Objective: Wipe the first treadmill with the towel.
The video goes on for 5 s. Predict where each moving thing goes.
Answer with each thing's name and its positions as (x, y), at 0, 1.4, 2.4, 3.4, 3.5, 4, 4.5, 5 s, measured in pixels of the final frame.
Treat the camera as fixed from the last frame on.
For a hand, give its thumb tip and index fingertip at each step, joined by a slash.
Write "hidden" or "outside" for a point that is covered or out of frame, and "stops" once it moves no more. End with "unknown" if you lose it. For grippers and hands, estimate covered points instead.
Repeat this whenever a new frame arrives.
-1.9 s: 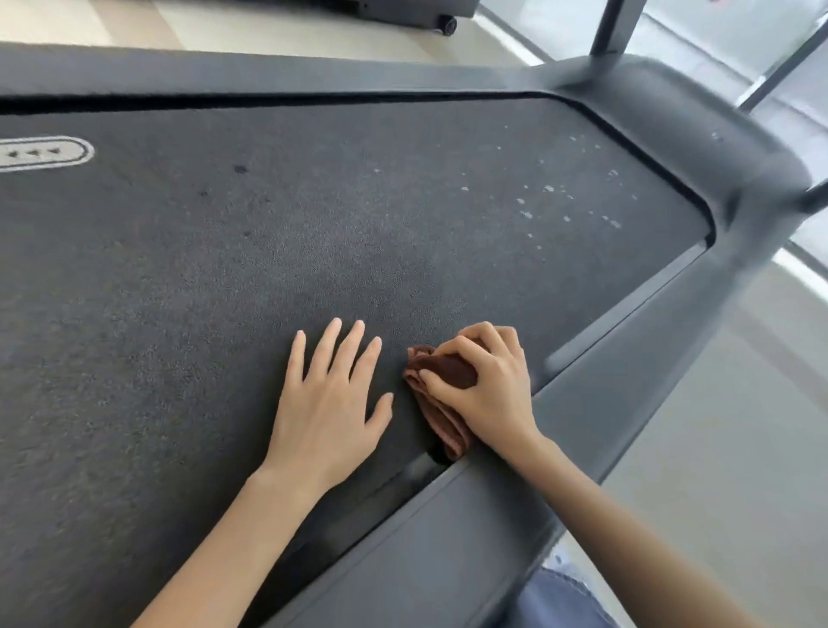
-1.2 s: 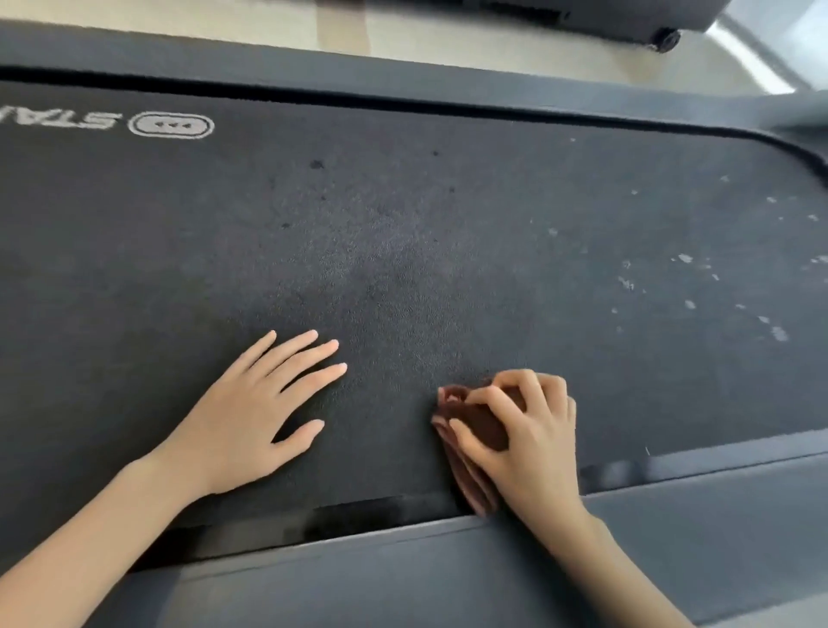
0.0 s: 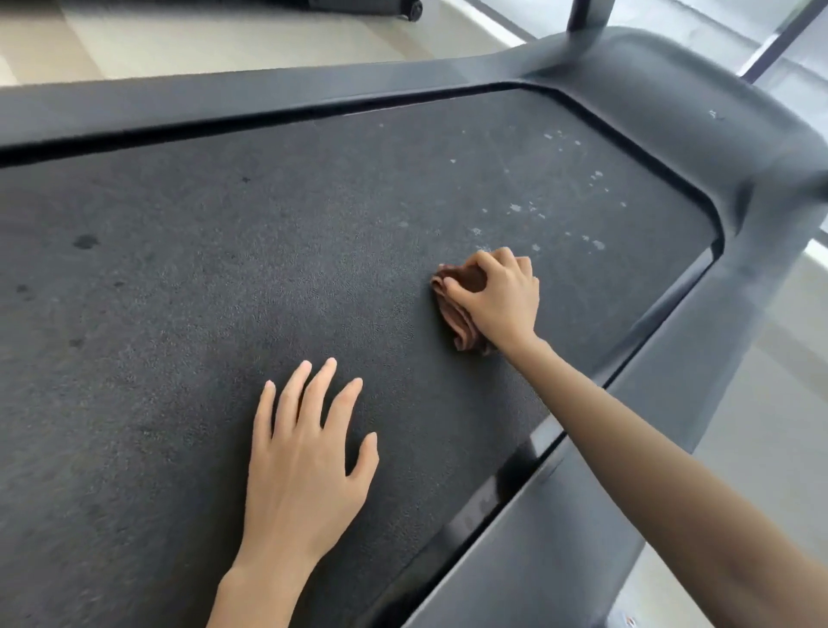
brown towel: (463, 304) (571, 335) (620, 301) (603, 247) (591, 225) (633, 235) (646, 235) (658, 215)
left hand: (365, 436)/(349, 394) (509, 340)/(476, 311) (541, 293)/(508, 269) (569, 271)/(544, 253) (570, 261)/(544, 245) (596, 235)/(569, 219) stops
right hand: (445, 278)/(468, 273) (558, 313)/(565, 308) (608, 284)/(609, 282) (592, 224)/(600, 228) (581, 202)/(591, 206) (624, 217)/(621, 216) (641, 214)/(643, 216) (655, 194)/(664, 197)

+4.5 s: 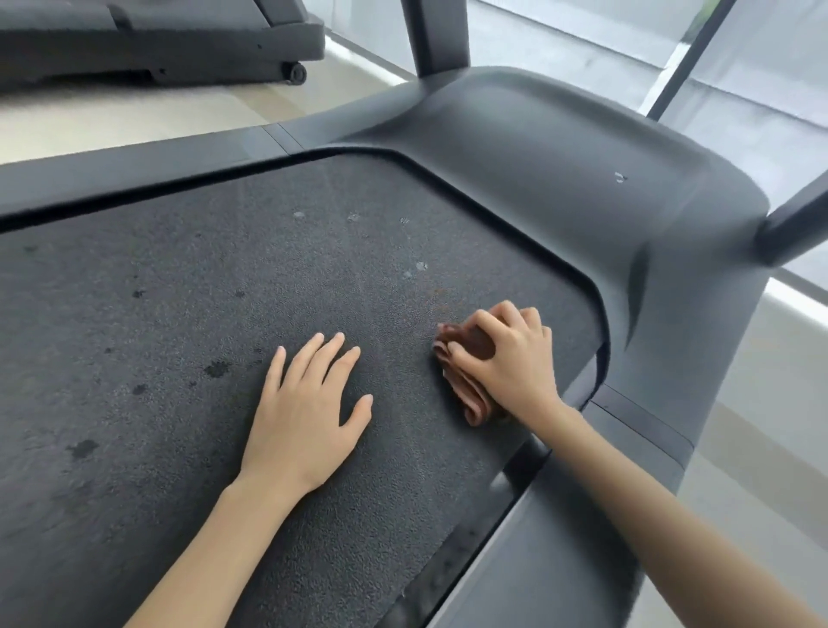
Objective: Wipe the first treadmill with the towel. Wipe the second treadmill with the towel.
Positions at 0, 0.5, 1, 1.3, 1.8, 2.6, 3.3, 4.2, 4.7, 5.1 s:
brown towel: (468, 369) (506, 320) (496, 323) (365, 352) outside hidden hidden hidden hidden hidden
left hand: (365, 395)/(349, 358) (366, 396)/(350, 357) (364, 394)/(348, 351) (219, 519)/(208, 463) outside unknown
right hand: (450, 341)/(467, 335) (493, 292)/(514, 292) (485, 291)/(505, 291) (338, 324)/(363, 312) outside unknown

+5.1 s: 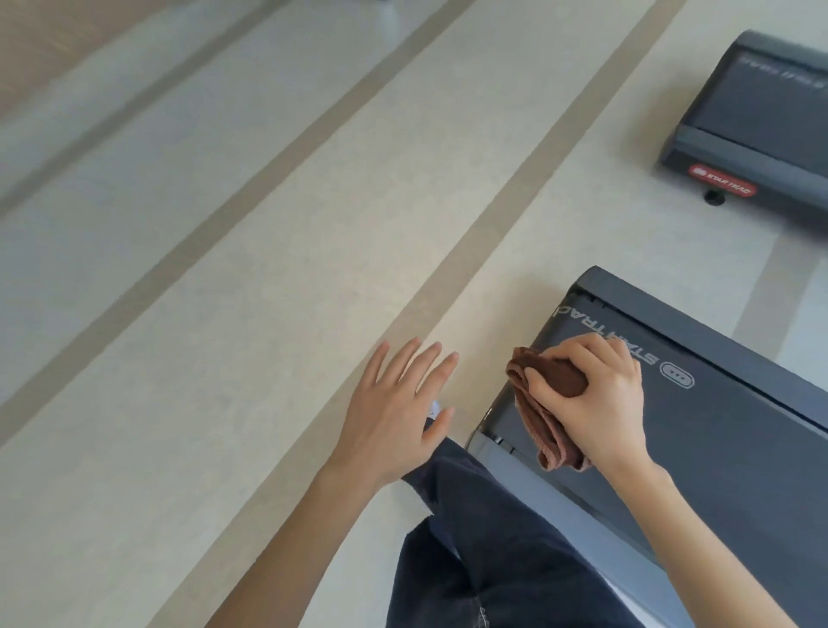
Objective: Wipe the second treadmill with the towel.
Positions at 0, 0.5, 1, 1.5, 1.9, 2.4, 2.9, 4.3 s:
brown towel: (549, 401) (539, 243) (531, 154) (590, 98) (697, 81) (768, 2) (768, 16) (662, 263)
left hand: (453, 401)/(447, 360) (458, 221)/(468, 201) (470, 127)/(497, 123) (548, 64)/(581, 71) (683, 32)/(713, 50) outside/(780, 19) (814, 5)/(823, 41) (714, 274)/(698, 291)
right hand: (531, 366)/(538, 362) (535, 206)/(544, 220) (544, 120)/(551, 142) (616, 75)/(619, 89) (729, 68)/(731, 76) outside/(800, 11) (796, 27)/(796, 18) (665, 275)/(655, 273)

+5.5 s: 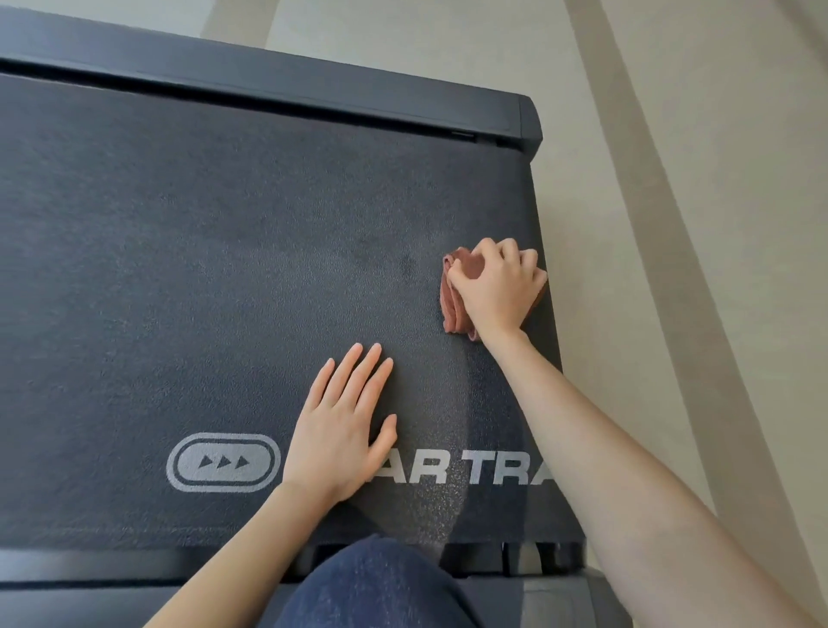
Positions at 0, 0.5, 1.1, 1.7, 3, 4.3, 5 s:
brown towel: (463, 291) (452, 357) (413, 413) (386, 252) (327, 441) (126, 441) (74, 447)
left hand: (390, 415)/(383, 364) (391, 416)/(385, 363) (338, 401)/(329, 353) (297, 404)/(292, 352) (246, 429)/(252, 375) (16, 492)/(10, 425) outside
right hand: (456, 261)/(473, 263) (437, 328)/(452, 328) (386, 394)/(405, 378) (370, 228)/(386, 229) (298, 425)/(315, 410) (87, 454)/(123, 402) (36, 452)/(60, 420)

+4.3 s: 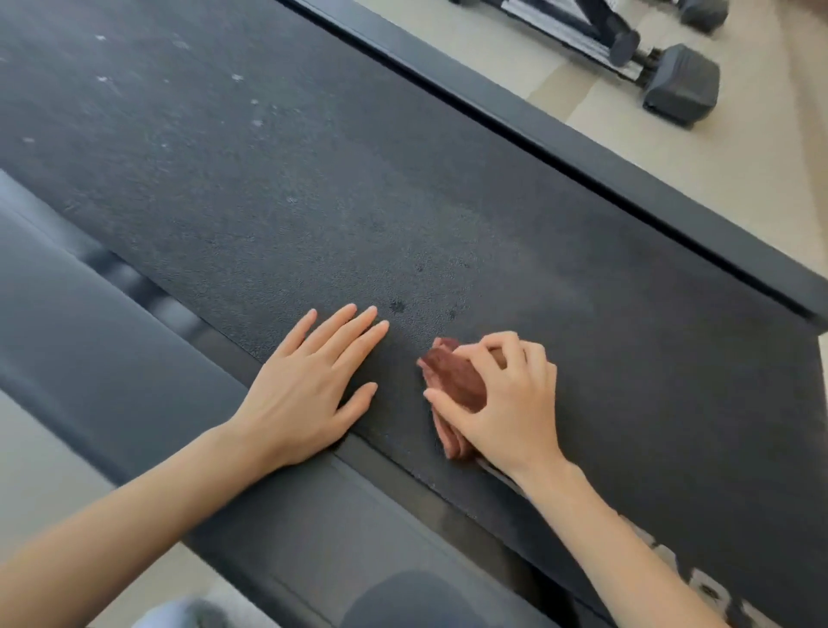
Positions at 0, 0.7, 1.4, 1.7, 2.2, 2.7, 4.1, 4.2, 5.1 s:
brown towel: (454, 391) (416, 372) (408, 327) (473, 207) (459, 426) (383, 378) (307, 248) (306, 294) (384, 237)
left hand: (372, 383)/(378, 327) (332, 358)/(319, 312) (326, 334)/(319, 286) (326, 335)/(319, 288) (324, 341)/(319, 288) (267, 328)/(270, 280) (210, 239)/(230, 198) (211, 241)/(232, 199) (254, 241)/(266, 207)
right hand: (432, 384)/(458, 357) (396, 359)/(410, 344) (393, 307)/(406, 298) (474, 177)/(493, 178) (438, 406)/(449, 396) (362, 363)/(381, 355) (288, 217)/(311, 218) (286, 266)/(309, 266) (366, 209)/(387, 216)

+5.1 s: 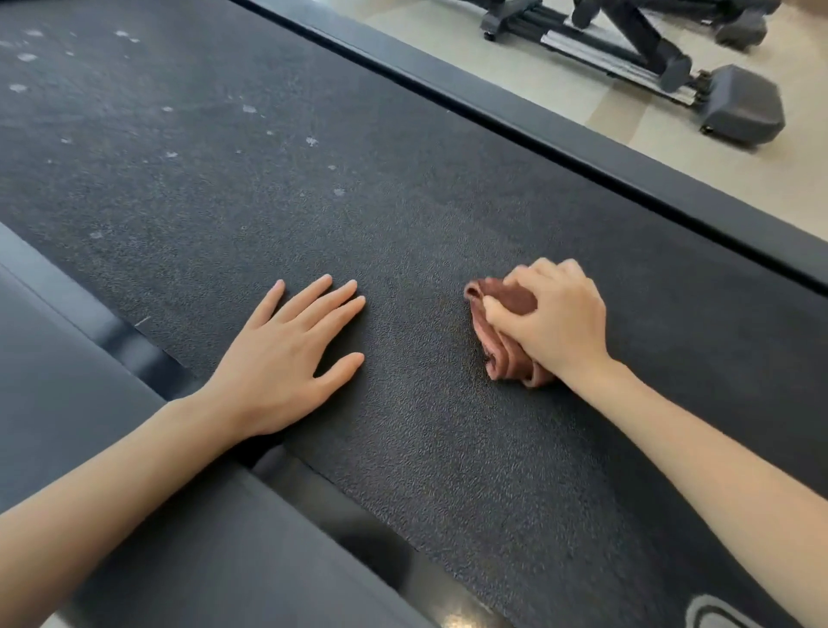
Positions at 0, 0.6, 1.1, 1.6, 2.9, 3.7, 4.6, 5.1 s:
brown towel: (507, 328) (483, 328) (456, 203) (428, 436) (345, 375) (179, 295) (166, 224) (207, 251)
left hand: (363, 351)/(364, 297) (361, 351)/(364, 300) (359, 348)/(363, 300) (339, 350)/(347, 298) (225, 323)/(258, 288) (126, 294)/(174, 262) (50, 264)/(91, 234) (90, 250)/(128, 213)
right hand: (488, 296)/(504, 299) (461, 304)/(478, 295) (448, 174)/(466, 170) (400, 410)/(417, 399) (337, 330)/(369, 342) (157, 255)/(200, 261) (136, 207)/(163, 199) (183, 228)/(204, 222)

